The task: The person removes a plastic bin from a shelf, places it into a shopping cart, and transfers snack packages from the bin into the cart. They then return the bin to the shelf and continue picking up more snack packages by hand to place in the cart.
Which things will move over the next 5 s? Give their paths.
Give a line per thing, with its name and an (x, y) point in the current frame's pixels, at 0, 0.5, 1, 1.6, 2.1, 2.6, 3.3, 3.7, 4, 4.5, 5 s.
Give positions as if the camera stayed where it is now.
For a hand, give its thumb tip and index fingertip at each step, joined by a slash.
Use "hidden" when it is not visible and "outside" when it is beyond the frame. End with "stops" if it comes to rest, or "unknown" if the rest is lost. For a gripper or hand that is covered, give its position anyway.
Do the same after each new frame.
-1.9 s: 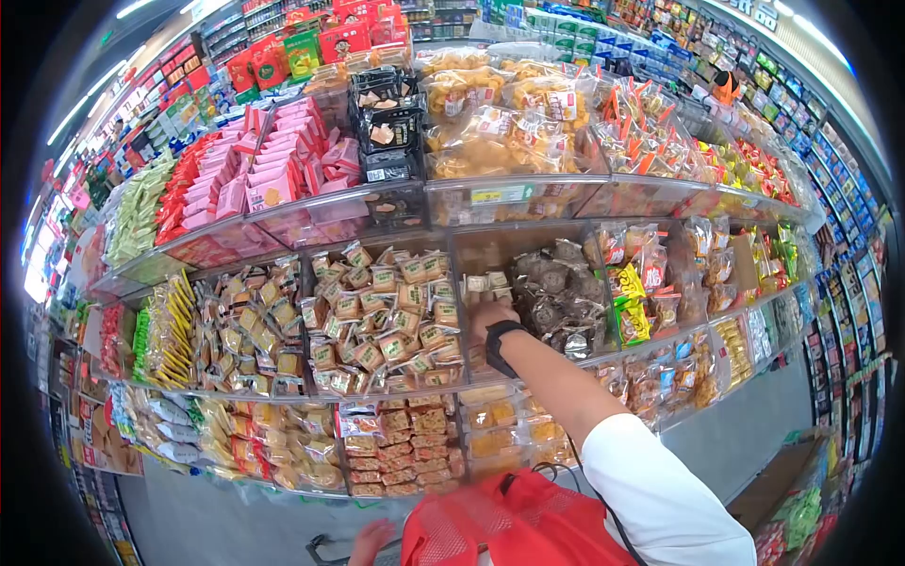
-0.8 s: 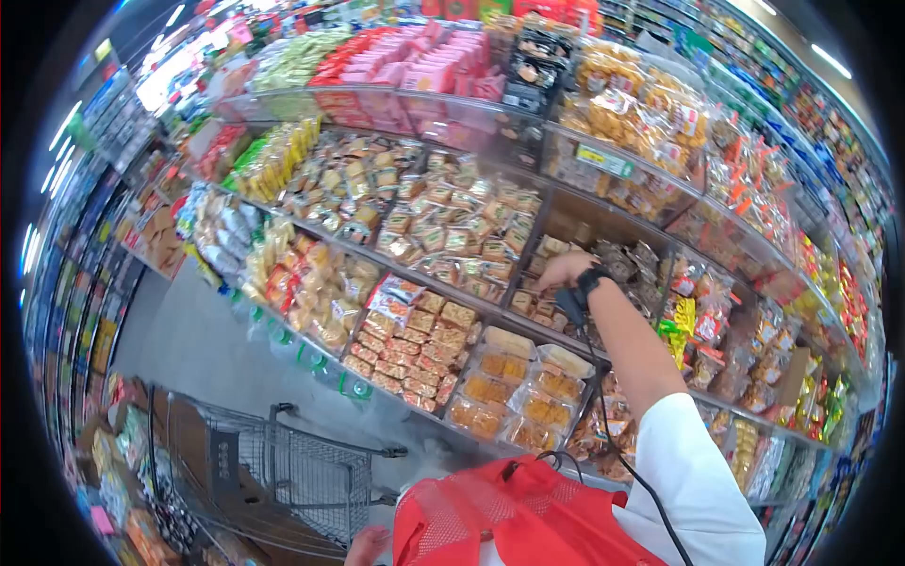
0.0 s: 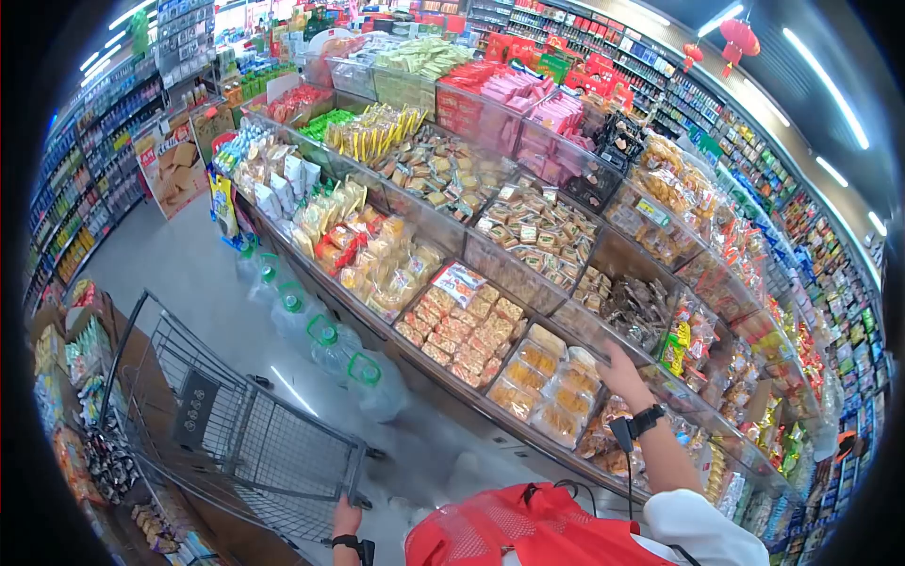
clear plastic bin: (622, 300) (622, 300) (622, 300) (622, 300) (622, 300) (622, 300) (619, 297) (621, 303) (617, 311) (637, 296) (662, 306)
metal shopping cart: (240, 432) (263, 436) (284, 459) (294, 471) (307, 468) (298, 465) stops
pile of tan wrapped snacks: (591, 290) (591, 290) (591, 290) (591, 290) (591, 290) (591, 290) (587, 296) (586, 305) (583, 311) (601, 288) (612, 298)
pile of dark wrapped cookies: (639, 311) (639, 311) (639, 311) (639, 311) (639, 311) (639, 311) (638, 315) (641, 321) (638, 325) (661, 311) (697, 334)
left hand: (357, 507)/(345, 496) (386, 522)/(380, 511) (416, 544)/(410, 530) (436, 522)/(424, 510) (458, 507)/(449, 505) (571, 374)/(558, 376) (597, 322)/(601, 323) (608, 324)/(612, 326) (606, 331)/(609, 333) (625, 324)/(626, 324) (652, 378)/(621, 359)
right hand: (597, 366)/(602, 345) (618, 416)/(617, 410) (664, 352)/(663, 345) (649, 296)/(647, 284) (674, 309)/(676, 295) (696, 362)/(695, 357) (674, 281)/(672, 267) (677, 284)/(674, 278) (672, 283)/(670, 279) (698, 264)/(698, 259) (751, 275)/(753, 270)

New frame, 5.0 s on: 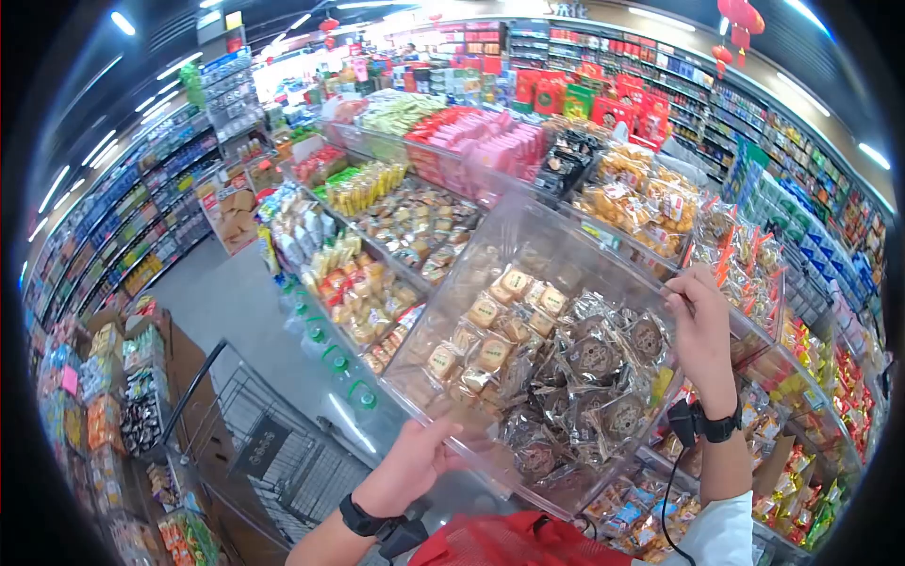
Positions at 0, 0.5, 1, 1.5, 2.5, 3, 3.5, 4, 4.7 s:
clear plastic bin: (537, 347) (325, 512) (303, 501) (296, 494) (342, 516) (346, 514) (339, 513) (332, 514) (323, 503)
pile of tan wrapped snacks: (492, 337) (281, 509) (276, 480) (295, 465) (345, 498) (352, 497) (348, 495) (348, 498) (334, 488)
pile of dark wrapped cookies: (587, 385) (350, 544) (320, 519) (295, 512) (325, 530) (331, 527) (325, 527) (322, 527) (310, 508)
left hand: (456, 425)/(457, 400) outside/(288, 554) (258, 520)/(265, 515) (253, 467)/(262, 470) (315, 483)/(313, 487) (320, 484)/(323, 485) (317, 479)/(317, 482) (317, 476)/(317, 479) (304, 482)/(311, 484)
right hand: (672, 299)/(672, 290) (380, 482)/(375, 478) (345, 494)/(342, 489) (322, 545)/(325, 540) outside/(356, 565) (349, 554)/(360, 553) (378, 517)/(387, 524) (367, 509)/(365, 515) (347, 498)/(350, 507)

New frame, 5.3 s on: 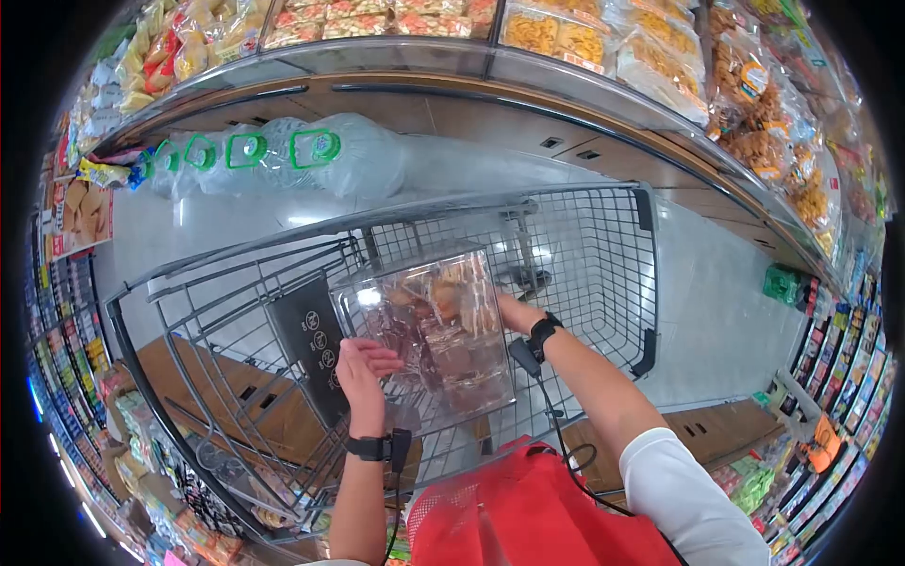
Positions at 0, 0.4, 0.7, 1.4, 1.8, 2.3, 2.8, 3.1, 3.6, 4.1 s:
clear plastic bin: (427, 337) (422, 339) (424, 336) (429, 334) (422, 336) (460, 328) (475, 345) (502, 423) hidden hidden
pile of tan wrapped snacks: (445, 300) (442, 296) (448, 297) (445, 292) (415, 286) (471, 281) stops
pile of dark wrapped cookies: (431, 357) (428, 363) (432, 364) (422, 356) (420, 348) (446, 337) stops
left hand: (345, 339)/(374, 348) (344, 340)/(369, 356) (342, 340)/(369, 357) (336, 323)/(362, 344) (328, 308)/(352, 331) (362, 297)/(384, 321) (357, 299)/(385, 305) (325, 357)/(369, 379) unknown
right hand: (476, 285)/(465, 295) (474, 269)/(462, 283) (471, 269)/(448, 292) (491, 271)/(472, 286) (506, 270)/(502, 280) (541, 289)/(552, 288) (587, 344)/(593, 325) (654, 431)/(669, 376) unknown

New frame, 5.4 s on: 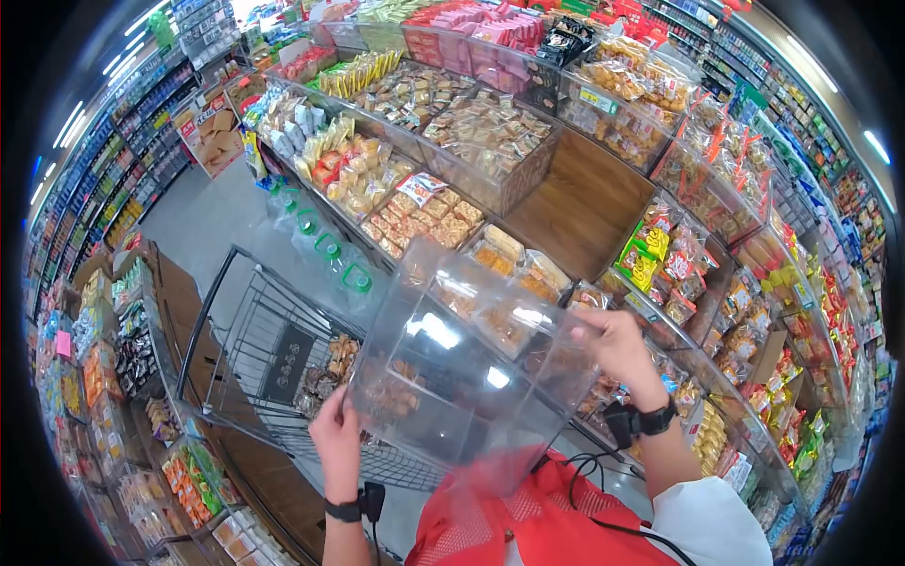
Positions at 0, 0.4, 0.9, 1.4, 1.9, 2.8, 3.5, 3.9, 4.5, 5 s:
clear plastic bin: (470, 365) (504, 263) (515, 269) (523, 263) (529, 260) (508, 268) (504, 264) (524, 253) (563, 215) (582, 202)
left hand: (349, 403)/(347, 386) (400, 257)/(398, 246) (422, 265)/(422, 256) (437, 263)/(433, 251) (451, 253)/(442, 238) (428, 282)/(414, 262) (424, 279)/(407, 261) (444, 268)/(419, 240) (501, 223)/(480, 198) (525, 204)/(502, 200)
right hand: (576, 332)/(568, 315) (595, 240)/(588, 230) (598, 242)/(591, 233) (606, 233)/(603, 224) (611, 223)/(610, 218) (591, 229)/(591, 230) (581, 221)/(582, 221) (614, 218)/(615, 220) (632, 181)/(631, 181) (628, 178)/(624, 179)

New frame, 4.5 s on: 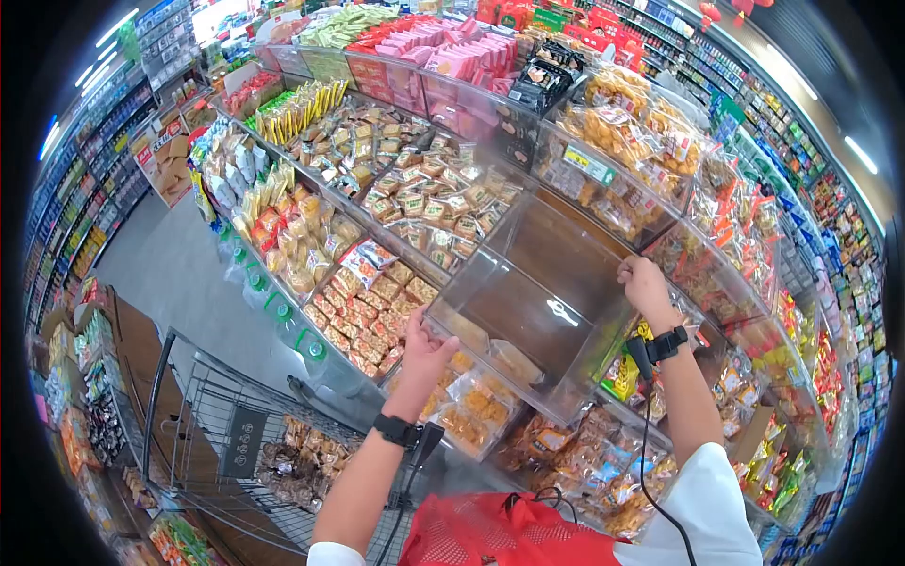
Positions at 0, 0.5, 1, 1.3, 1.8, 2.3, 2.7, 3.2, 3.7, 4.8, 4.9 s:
clear plastic bin: (534, 304) (557, 284) stops
handful of dark wrapped cookies: hidden hidden hidden hidden (274, 466) (272, 470) (258, 484) (249, 493) (366, 447) (388, 318) (387, 320)
dark wrapped cookie: hidden hidden hidden hidden hidden hidden hidden (275, 496) (540, 421) (584, 301) (580, 301)
left hand: (457, 342)/(430, 305) (487, 304)/(460, 294) (354, 473)/(352, 471) (304, 486)/(279, 465) (304, 474)/(283, 458) (292, 478)/(277, 465) (267, 490)/(257, 483) (250, 502)/(249, 484) (350, 459)/(375, 427) (378, 304)/(385, 321) (376, 302)/(384, 323)
right hand: (624, 273)/(621, 272) (621, 284)/(615, 282) (406, 419)/(403, 422) (324, 483)/(328, 483) (318, 489)/(322, 491) (306, 471)/(310, 471) (306, 481)/(310, 477) (269, 508)/(271, 498) (535, 419)/(537, 401) (577, 305)/(580, 299) (570, 313)/(571, 310)

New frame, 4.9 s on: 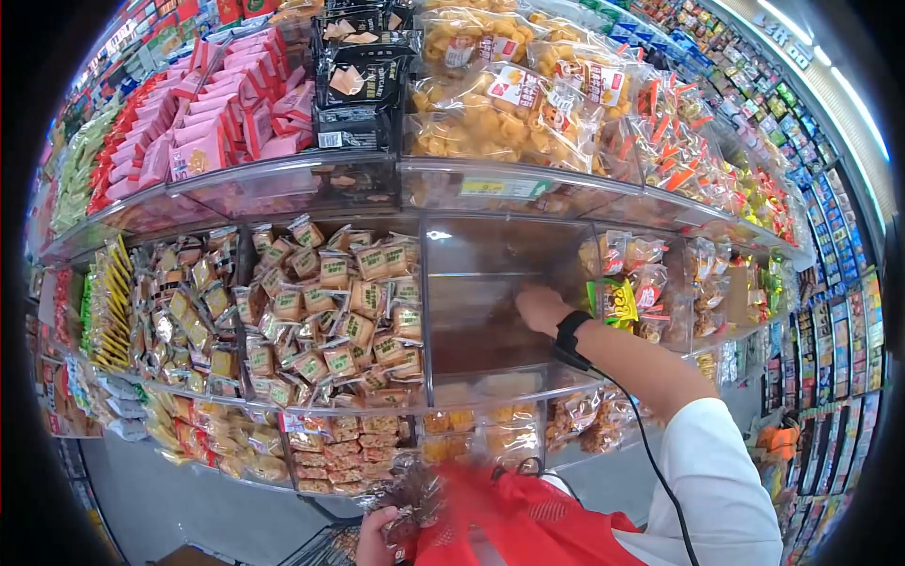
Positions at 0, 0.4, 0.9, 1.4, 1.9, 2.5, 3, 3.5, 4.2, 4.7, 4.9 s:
handful of dark wrapped cookies: (407, 498) (406, 498) (463, 471) (484, 442) (398, 478) (378, 471) (385, 480) (443, 443) (450, 444) (383, 465) (372, 458)
dark wrapped cookie: hidden hidden (504, 434) (539, 479) (536, 274) (516, 278) (527, 280) (548, 292) (548, 292) hidden hidden
dark wrapped cookie: hidden hidden hidden hidden hidden hidden hidden (489, 450) (564, 425) (509, 266) (504, 284)
left hand: (389, 503)/(410, 504) (383, 509)/(399, 499) (449, 484)/(474, 450) (479, 460)/(508, 434) (384, 500)/(412, 464) (361, 491)/(384, 454) (367, 498)/(389, 459) (437, 480)/(457, 441) (429, 484)/(451, 418) (371, 496)/(388, 436) (356, 484)/(372, 434)
right hand: (529, 314)/(525, 305) (531, 317)/(528, 308) (543, 437)/(529, 415) (548, 499)/(554, 478) (540, 284)/(537, 281) (522, 288)/(517, 282) (530, 298)/(526, 290) (513, 478)/(508, 416) (557, 439)/(555, 403) (513, 295)/(509, 292) (507, 296)/(507, 293)

